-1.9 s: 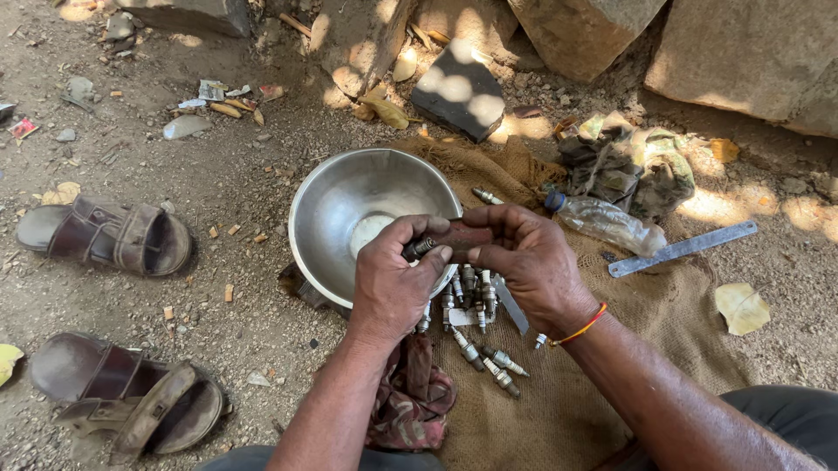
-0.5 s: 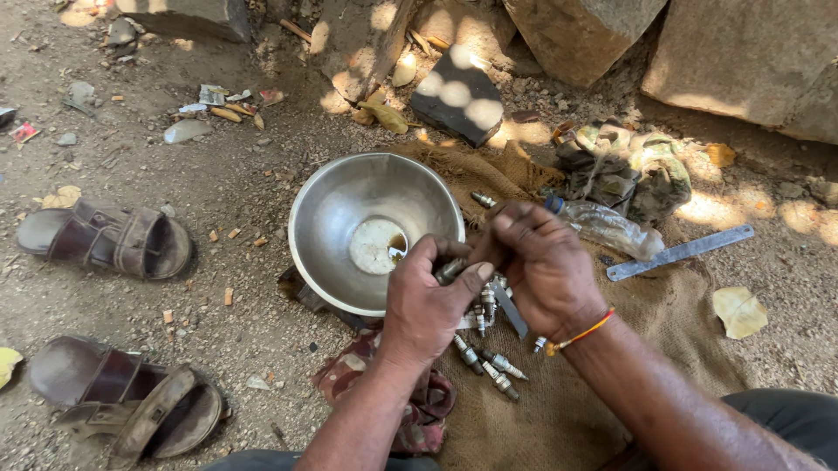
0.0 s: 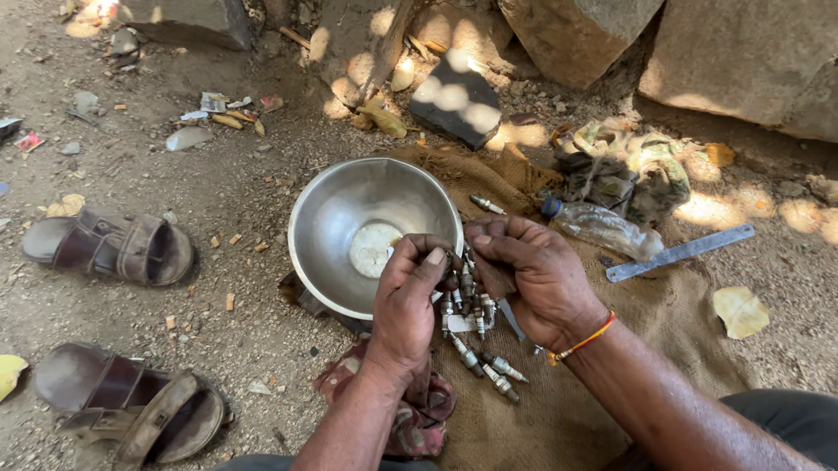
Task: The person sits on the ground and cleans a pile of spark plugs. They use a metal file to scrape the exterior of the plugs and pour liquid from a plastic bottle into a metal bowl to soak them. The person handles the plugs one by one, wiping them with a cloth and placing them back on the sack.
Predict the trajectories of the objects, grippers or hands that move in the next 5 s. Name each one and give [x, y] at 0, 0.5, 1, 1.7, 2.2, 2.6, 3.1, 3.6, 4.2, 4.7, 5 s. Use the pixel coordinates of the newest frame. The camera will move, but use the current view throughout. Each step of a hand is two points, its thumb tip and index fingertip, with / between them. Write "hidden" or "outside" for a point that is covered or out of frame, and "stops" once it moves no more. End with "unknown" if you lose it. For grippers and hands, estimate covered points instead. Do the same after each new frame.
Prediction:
folded piece of brown sandpaper: [492, 272] [481, 280] [474, 282] [472, 285] [468, 281] [490, 273] [486, 275] [479, 279] [468, 284] [477, 282] [476, 283]
left hand: [439, 253]/[447, 248] [445, 250]/[454, 252] [444, 250]/[452, 255] [443, 247]/[449, 254] [441, 246]/[449, 254] [429, 253]/[432, 244] [443, 250]/[448, 250] [453, 254]/[448, 254] [442, 249]/[438, 253] [451, 253]/[451, 261] [455, 260]/[454, 269]
right hand: [485, 237]/[493, 241] [472, 242]/[476, 250] [467, 249]/[470, 250] [466, 252]/[467, 256] [465, 255]/[465, 257] [483, 238]/[485, 238] [479, 241]/[483, 239] [474, 244]/[475, 243] [460, 252]/[457, 256] [471, 243]/[472, 245] [470, 244]/[467, 248]

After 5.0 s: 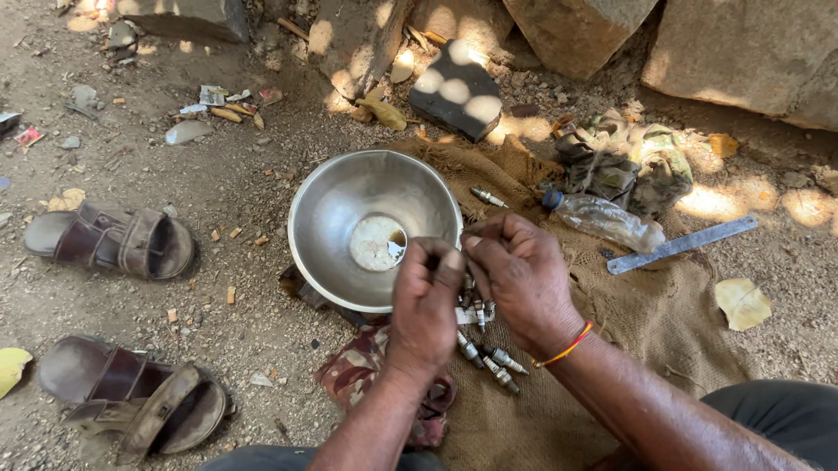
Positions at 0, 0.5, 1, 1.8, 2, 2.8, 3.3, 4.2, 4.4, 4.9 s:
spark plug with white ceramic insulator: [460, 266] [461, 267] [442, 263] [458, 257] [459, 258] [459, 258] [390, 238] [390, 233] stops
folded piece of brown sandpaper: [478, 276] [478, 275] [483, 267] [489, 265] [486, 271] [482, 273] [462, 303] [431, 349] stops
clear plastic bottle with blue cap: [605, 221] [605, 221] [605, 221] [605, 221] [605, 221] [605, 221] [605, 221] [588, 219] [583, 184] [498, 216]
left hand: [457, 253]/[456, 262] [461, 251]/[459, 260] [430, 240]/[441, 246] [457, 252]/[451, 243] [457, 251]/[453, 248] [457, 249]/[453, 253] [379, 212]/[383, 220] [407, 228]/[406, 219] [411, 233]/[403, 220] [407, 221]/[414, 214]
right hand: [471, 237]/[468, 240] [467, 232]/[464, 238] [475, 231]/[475, 233] [482, 229]/[482, 229] [477, 234]/[474, 233] [471, 240]/[471, 246] [434, 328]/[434, 308] [596, 245]/[606, 204] [590, 222]/[604, 179] [500, 234]/[498, 185]

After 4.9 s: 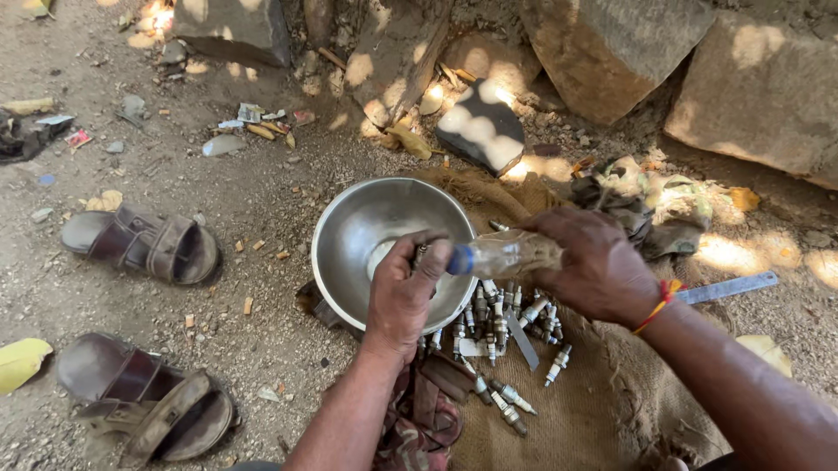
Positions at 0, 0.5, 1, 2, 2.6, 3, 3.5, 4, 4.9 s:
spark plug with white ceramic insulator: [422, 255] [380, 235] [410, 254] [421, 261] [429, 266] [421, 254] [418, 253] [435, 267] [435, 278]
clear plastic bottle with blue cap: [530, 255] [486, 192] [569, 202] [564, 201] [545, 221] [551, 214] [552, 216] [568, 203] [559, 212]
left hand: [440, 251]/[444, 243] [399, 214]/[408, 219] [421, 250]/[427, 234] [440, 254]/[444, 252] [424, 250]/[441, 253] [429, 258]/[426, 246] [437, 267]/[428, 244] [432, 246]/[444, 261] [427, 247]/[439, 263]
right hand: [527, 270]/[528, 223] [540, 214]/[542, 181] [536, 207]/[537, 190] [511, 229]/[525, 201] [492, 253]/[511, 217] [494, 253]/[514, 214] [497, 250]/[518, 210] [510, 237]/[526, 205] [504, 243]/[520, 208]

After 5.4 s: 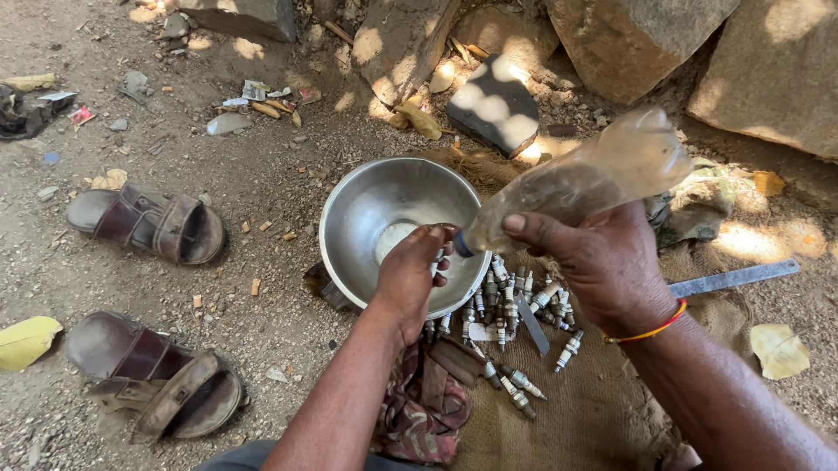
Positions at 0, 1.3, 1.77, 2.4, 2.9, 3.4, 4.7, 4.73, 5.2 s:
spark plug with white ceramic insulator: [437, 259] [443, 251] [436, 237] [449, 228] [438, 225] [445, 242] [434, 243] [435, 243] hidden
clear plastic bottle with blue cap: [577, 184] [573, 181] [573, 186] [588, 181] [584, 181] [600, 168] [590, 177] stops
left hand: [436, 227]/[454, 239] [429, 222]/[449, 229] [426, 217]/[436, 212] [462, 248]/[444, 230] [458, 250]/[440, 223] [464, 256]/[457, 240] [444, 236]/[448, 231] stops
right hand: [517, 221]/[534, 185] [513, 224]/[538, 177] [510, 227]/[531, 184] [526, 220]/[545, 182] [522, 223]/[540, 185] [534, 205]/[545, 180] [529, 213]/[542, 181] stops

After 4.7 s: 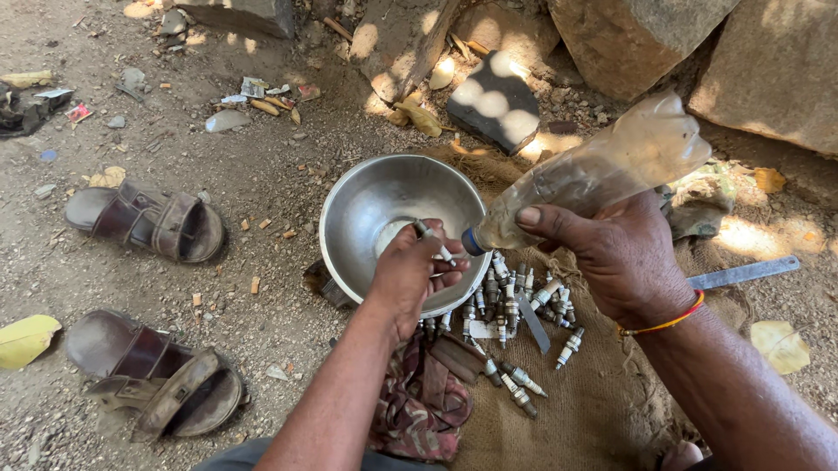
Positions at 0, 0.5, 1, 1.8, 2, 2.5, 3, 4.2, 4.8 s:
spark plug with white ceramic insulator: [435, 243] hidden hidden [457, 271] [472, 278] [465, 257] [447, 237] [457, 257] [456, 256]
clear plastic bottle with blue cap: [589, 177] [593, 172] [583, 180] [572, 184] [578, 182] [589, 174] [575, 184] [591, 175] [590, 176]
left hand: [439, 233]/[446, 230] [441, 233]/[446, 233] [454, 243]/[461, 259] [454, 254]/[461, 238] [468, 255]/[464, 243] [471, 265]/[470, 233] [461, 258]/[446, 220] [454, 272]/[460, 245] [454, 273]/[458, 245]

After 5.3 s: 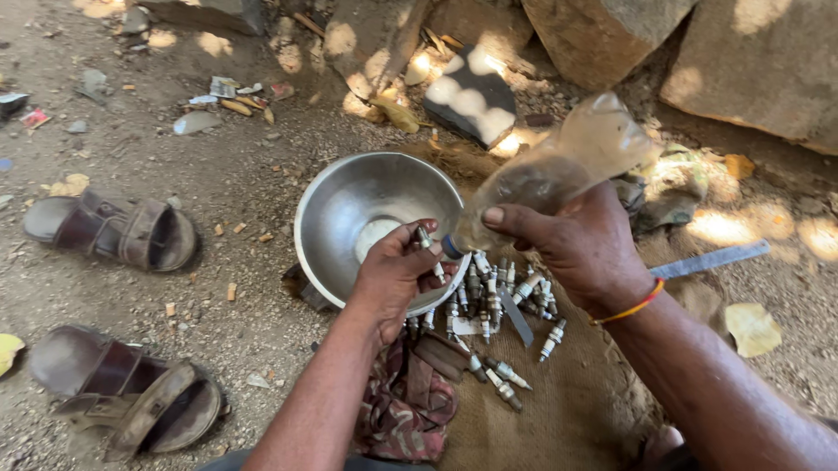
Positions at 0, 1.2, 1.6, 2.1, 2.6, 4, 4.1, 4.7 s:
spark plug with white ceramic insulator: [429, 251] [425, 233] [503, 215] [492, 195] stops
clear plastic bottle with blue cap: [551, 175] [670, 118] [805, 75] outside [632, 176] [695, 249] stops
short flat metal file blade: [516, 319] [516, 319] [516, 319] [516, 319] [516, 319] [516, 319] [516, 319] [530, 331]
left hand: [443, 247]/[437, 225] [437, 255]/[425, 229] [525, 230]/[515, 218] [515, 217]/[509, 213] [384, 259]/[383, 255] [382, 247]/[373, 235] [383, 246]/[377, 236] [435, 264]/[430, 244]
right hand: [493, 214]/[503, 185] [652, 111]/[637, 108] [792, 59]/[769, 71] [817, 47]/[782, 63] [611, 169]/[604, 185] [523, 303]/[514, 294] [513, 312]/[497, 298] [487, 269]/[498, 256]

